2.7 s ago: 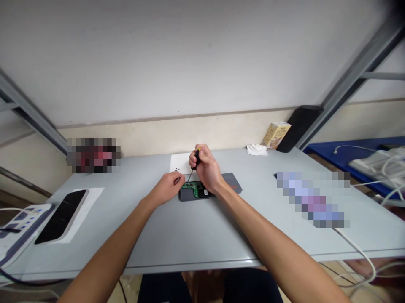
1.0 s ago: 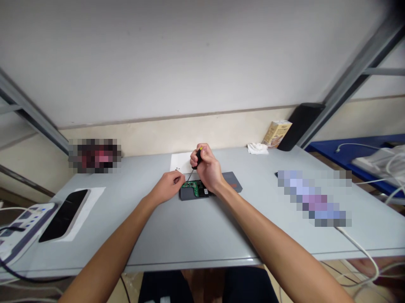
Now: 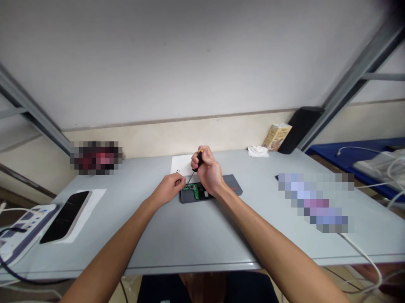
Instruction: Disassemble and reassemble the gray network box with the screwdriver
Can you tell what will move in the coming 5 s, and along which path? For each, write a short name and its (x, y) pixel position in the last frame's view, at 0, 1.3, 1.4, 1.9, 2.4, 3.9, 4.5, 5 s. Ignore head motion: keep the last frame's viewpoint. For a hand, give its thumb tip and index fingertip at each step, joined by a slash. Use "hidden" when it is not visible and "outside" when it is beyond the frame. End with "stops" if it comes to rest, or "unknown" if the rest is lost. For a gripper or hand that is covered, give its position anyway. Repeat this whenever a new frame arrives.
right hand: (201, 147)/(201, 153) (200, 150)/(199, 153) (200, 149)/(199, 153) (200, 150)/(200, 153) (197, 149)/(195, 154) (192, 161)/(190, 155) stops

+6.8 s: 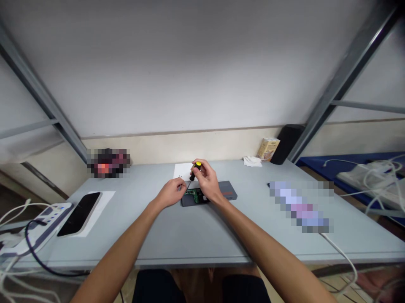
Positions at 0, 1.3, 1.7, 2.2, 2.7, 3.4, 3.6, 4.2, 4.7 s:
black and yellow screwdriver: (194, 174) (193, 173) (194, 172) (194, 173) (194, 173) (196, 171) (199, 170) (225, 156) (213, 160)
tiny black screw: hidden hidden hidden hidden hidden hidden (187, 187) (191, 180) (194, 175)
left hand: (183, 186)/(185, 192) (182, 186)/(185, 192) (183, 187)/(185, 192) (183, 186)/(185, 192) (182, 186)/(185, 192) (183, 184)/(187, 188) (185, 186)/(189, 187) (189, 173)/(192, 176) (192, 179)/(193, 176)
right hand: (193, 168)/(193, 163) (194, 167)/(193, 163) (194, 167)/(193, 163) (195, 166)/(194, 163) (194, 166)/(193, 163) (197, 164)/(197, 161) (202, 161)/(201, 159) (230, 149)/(227, 146) (209, 161)/(205, 157)

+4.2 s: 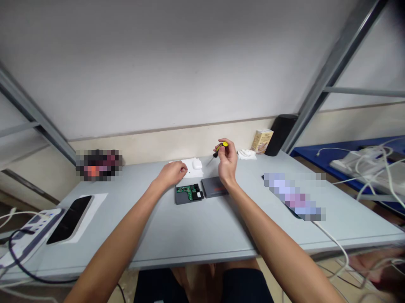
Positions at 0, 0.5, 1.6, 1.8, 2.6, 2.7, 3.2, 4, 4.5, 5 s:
black and yellow screwdriver: (217, 152) (205, 157) (209, 213) (215, 184) (208, 183) (209, 184) (208, 184) (210, 183) (209, 182) (211, 209)
green circuit board: (191, 192) (191, 192) (195, 215) stops
left hand: (183, 172)/(186, 175) (186, 178)/(188, 175) (174, 199)/(171, 173) (172, 194)/(172, 174) (185, 201)/(188, 199) (191, 209)/(192, 207) (173, 190)/(176, 193) (171, 187)/(174, 190) (172, 189)/(175, 183) (166, 181)/(170, 184)
right hand: (221, 146)/(219, 143) (201, 159)/(197, 155) (199, 225)/(192, 210) (208, 194)/(202, 183) (198, 187)/(196, 181) (199, 188)/(196, 181) (199, 190)/(195, 182) (201, 189)/(198, 183) (201, 187)/(198, 183) (199, 222)/(197, 210)

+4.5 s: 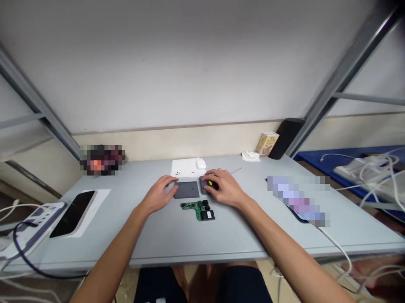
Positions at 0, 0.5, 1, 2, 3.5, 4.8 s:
black and yellow screwdriver: (214, 182) (216, 209) (207, 187) (204, 185) (209, 166) (211, 164)
green circuit board: (201, 210) (199, 211) (193, 189) stops
left hand: (176, 187)/(179, 182) (170, 180)/(174, 182) (173, 184)/(177, 183) (174, 185)/(178, 181) (191, 179)/(194, 174) (191, 175)/(192, 175)
right hand: (206, 187)/(203, 183) (203, 221)/(201, 210) (197, 198)/(196, 191) (196, 192)/(192, 186) (207, 159)/(207, 165) (214, 153)/(211, 162)

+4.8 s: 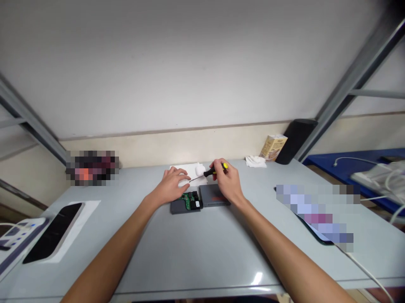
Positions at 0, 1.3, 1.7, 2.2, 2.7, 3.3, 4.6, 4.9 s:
black and yellow screwdriver: (211, 172) (209, 175) (210, 168) (204, 176) (203, 177) (197, 183) (204, 180) (201, 178)
left hand: (189, 183)/(191, 182) (187, 184)/(187, 188) (191, 186)/(190, 190) (195, 212)/(199, 194) (195, 211)/(199, 196) (194, 209)/(199, 197) (194, 212)/(192, 205) (194, 212)/(192, 205)
right hand: (214, 159)/(211, 170) (217, 161)/(212, 170) (216, 159)/(214, 159) (203, 171)/(203, 173) (202, 171)/(202, 174) (197, 180)/(194, 182) (203, 167)/(210, 174) (207, 162)/(203, 167)

